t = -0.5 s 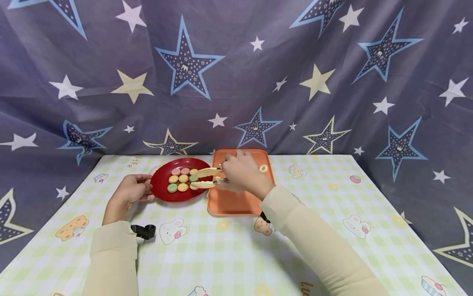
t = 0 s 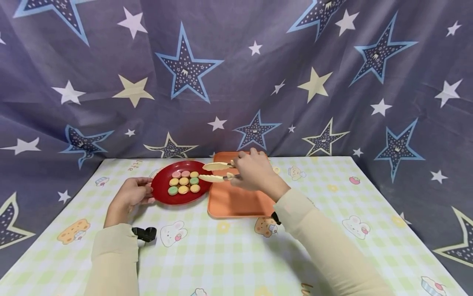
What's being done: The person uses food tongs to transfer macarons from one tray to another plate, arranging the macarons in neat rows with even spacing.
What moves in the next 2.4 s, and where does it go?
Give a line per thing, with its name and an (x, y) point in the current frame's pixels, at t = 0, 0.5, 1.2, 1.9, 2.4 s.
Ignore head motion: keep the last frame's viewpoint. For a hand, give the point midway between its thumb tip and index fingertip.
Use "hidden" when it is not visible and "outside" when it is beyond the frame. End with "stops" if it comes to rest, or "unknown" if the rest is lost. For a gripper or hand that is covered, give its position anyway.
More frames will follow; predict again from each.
cream-tipped food tongs: (223, 172) (244, 167) (288, 162) (311, 169) (310, 171)
right hand: (231, 175) (250, 170) (288, 168) (309, 177) (311, 175)

